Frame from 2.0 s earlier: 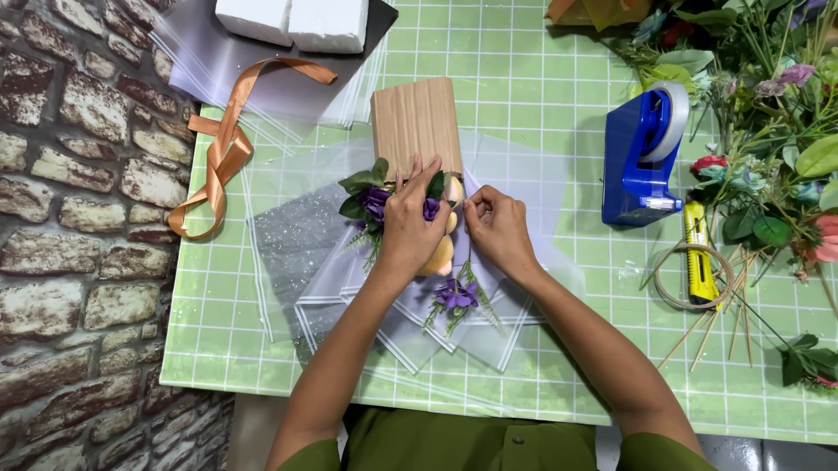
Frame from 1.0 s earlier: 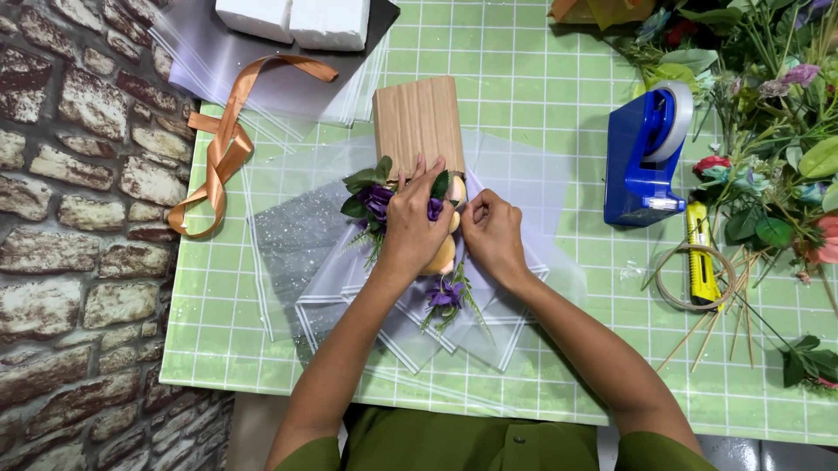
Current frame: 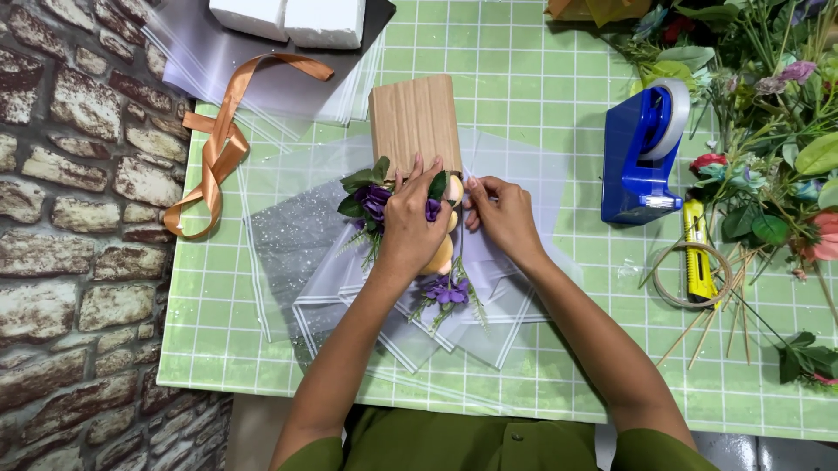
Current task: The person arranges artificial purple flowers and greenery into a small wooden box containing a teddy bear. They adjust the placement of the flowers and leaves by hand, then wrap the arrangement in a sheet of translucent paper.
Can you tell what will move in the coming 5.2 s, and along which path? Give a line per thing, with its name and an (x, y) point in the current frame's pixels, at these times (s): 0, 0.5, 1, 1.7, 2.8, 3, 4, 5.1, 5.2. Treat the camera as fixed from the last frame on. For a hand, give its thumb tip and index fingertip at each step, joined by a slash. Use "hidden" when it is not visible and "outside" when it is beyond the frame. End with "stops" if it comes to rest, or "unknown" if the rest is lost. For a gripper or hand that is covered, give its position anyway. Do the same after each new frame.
wooden box bouquet with teddy bear and purple flowers: (420, 188) (419, 189) (420, 188) (420, 188) (423, 191) (423, 191) (414, 207) (402, 194) (404, 196)
small purple flower sprig with fern: (448, 289) (466, 260) (465, 258) (471, 223) (482, 214) (482, 199) (465, 172) (389, 129) (375, 137)
black glitter mesh sheet: (318, 260) (318, 260) (318, 260) (318, 260) (318, 260) (333, 283) (387, 345) (488, 307) (491, 301)
translucent white-edged wrapping sheet: (371, 280) (371, 280) (371, 280) (371, 280) (371, 280) (363, 292) (388, 351) (478, 321) (486, 316)
left hand: (443, 202)/(442, 168) (444, 204)/(441, 169) (445, 204)/(443, 168) (450, 206)/(444, 166) (370, 246)/(340, 217) (373, 262)/(372, 246) (357, 174)/(366, 157) (368, 207)/(327, 202) (368, 222)/(322, 224)
right hand: (470, 179)/(462, 195) (469, 208)/(468, 219) (466, 228)/(469, 240) (473, 202)/(467, 207) (499, 249)/(504, 205) (503, 227)/(506, 189) (488, 258)/(508, 216) (525, 199)/(563, 163) (516, 212)/(549, 176)

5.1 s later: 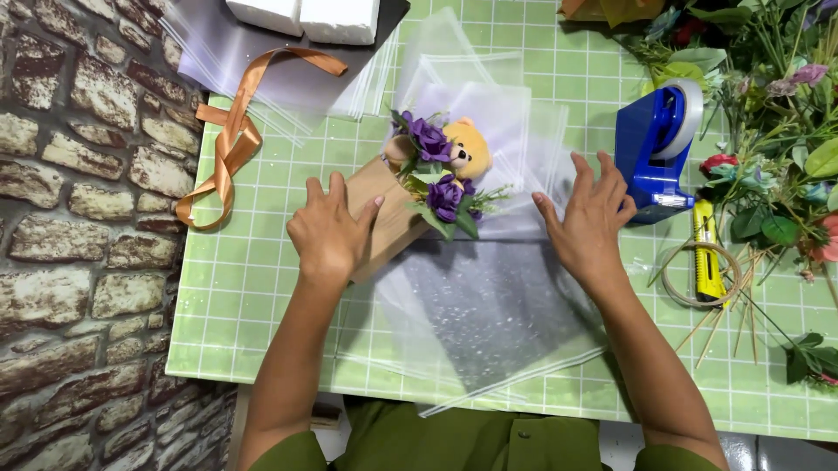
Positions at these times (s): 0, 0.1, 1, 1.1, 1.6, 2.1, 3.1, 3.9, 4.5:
wooden box bouquet with teddy bear and purple flowers: (414, 187) (416, 189) (429, 239) stops
small purple flower sprig with fern: (402, 123) (389, 130) (370, 212) stops
black glitter mesh sheet: (498, 301) (501, 295) (544, 292) stops
translucent white-edged wrapping sheet: (487, 314) (495, 310) (535, 307) stops
left hand: (379, 200)/(339, 194) (380, 214)/(333, 216) (396, 271)/(353, 252) (400, 255)/(336, 212) (423, 263)/(351, 213) (467, 314)/(386, 241) (432, 263)/(377, 209) (414, 236)/(397, 242) (380, 221)/(357, 194)
right hand: (537, 194)/(575, 160) (528, 207)/(561, 172) (515, 287)/(499, 297) (520, 252)/(510, 260) (435, 270)/(441, 201) (419, 223)/(404, 198) (446, 271)/(444, 206) (472, 233)/(446, 218) (489, 252)/(497, 209)

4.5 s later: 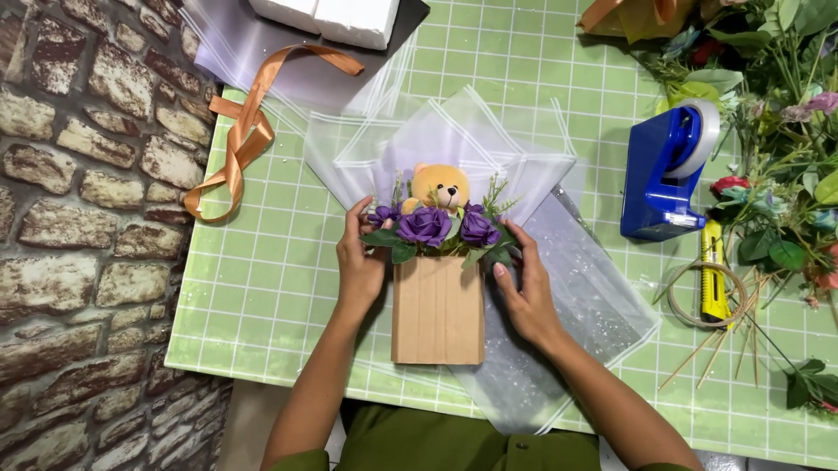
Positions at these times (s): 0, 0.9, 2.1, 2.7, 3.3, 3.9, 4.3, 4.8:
small purple flower sprig with fern: (384, 215) (405, 211) (398, 217) stops
left hand: (390, 225)/(368, 198) (400, 231)/(403, 209) (361, 265)/(386, 242) (357, 251)/(384, 231) (412, 272)/(417, 225) (433, 270)/(431, 231) (476, 259)/(462, 194) (400, 251)/(362, 210)
right hand: (498, 263)/(508, 220) (512, 262)/(508, 220) (525, 284)/(543, 262) (534, 266)/(536, 259) (531, 248)/(507, 227) (530, 246)/(527, 212) (530, 245)/(535, 210) (546, 243)/(563, 211)

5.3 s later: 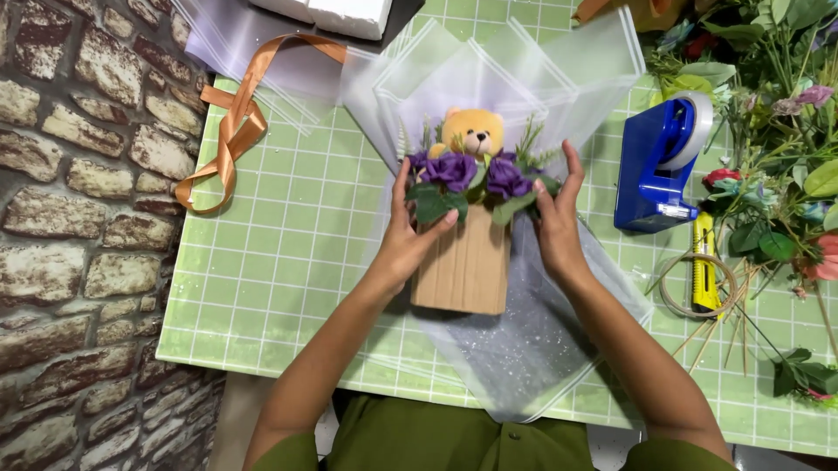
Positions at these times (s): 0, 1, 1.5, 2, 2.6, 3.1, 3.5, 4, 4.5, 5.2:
wooden box bouquet with teddy bear and purple flowers: (465, 194) (444, 162) (447, 160) (435, 149) (430, 153) (422, 149) (415, 147) stops
small purple flower sprig with fern: (416, 160) (389, 142) (391, 140) (382, 124) (380, 118) (376, 110) (376, 100) stops
black glitter mesh sheet: (526, 297) (526, 297) (526, 297) (530, 304) (500, 325) (517, 310) (517, 309) (535, 299) (551, 294) (547, 298)
translucent white-edged wrapping sheet: (524, 310) (524, 310) (524, 310) (524, 310) (494, 340) (498, 330) (495, 329) stops
left hand: (462, 212)/(406, 156) (484, 271)/(491, 250) (485, 272)/(495, 248) (465, 263)/(470, 240) (520, 304)/(518, 247) (507, 286)/(492, 231) (505, 283)/(504, 233) (507, 283)/(508, 237) (494, 273)/(490, 226) (499, 286)/(512, 252)
right hand: (539, 182)/(571, 140) (507, 246)/(507, 222) (510, 245)/(507, 224) (569, 221)/(571, 197) (529, 243)/(525, 243) (568, 221)/(566, 219) (547, 235)/(545, 229) (578, 227)/(576, 225) (625, 227)/(637, 225) (559, 245)/(544, 235)

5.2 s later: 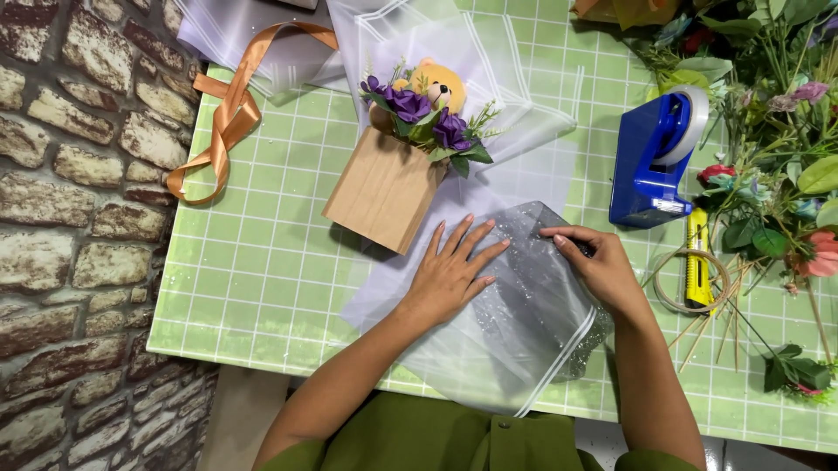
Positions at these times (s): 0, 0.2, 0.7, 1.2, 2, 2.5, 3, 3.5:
black glitter mesh sheet: (540, 285) (549, 277) (549, 283) (573, 251) (506, 203) (510, 215) (510, 218) (504, 222)
left hand: (494, 278)/(507, 244) (494, 279)/(507, 246) (488, 279)/(519, 262) (487, 290)/(516, 296) (475, 288)/(481, 280) (425, 234)/(439, 230) (435, 217)/(417, 189) (422, 230)/(379, 169)
right hand: (554, 238)/(539, 227) (598, 215)/(589, 191) (554, 253)/(622, 169) (633, 218)/(624, 211) (528, 265)/(485, 269) (519, 284)/(503, 276) (524, 284)/(514, 281) (522, 259)/(538, 274)

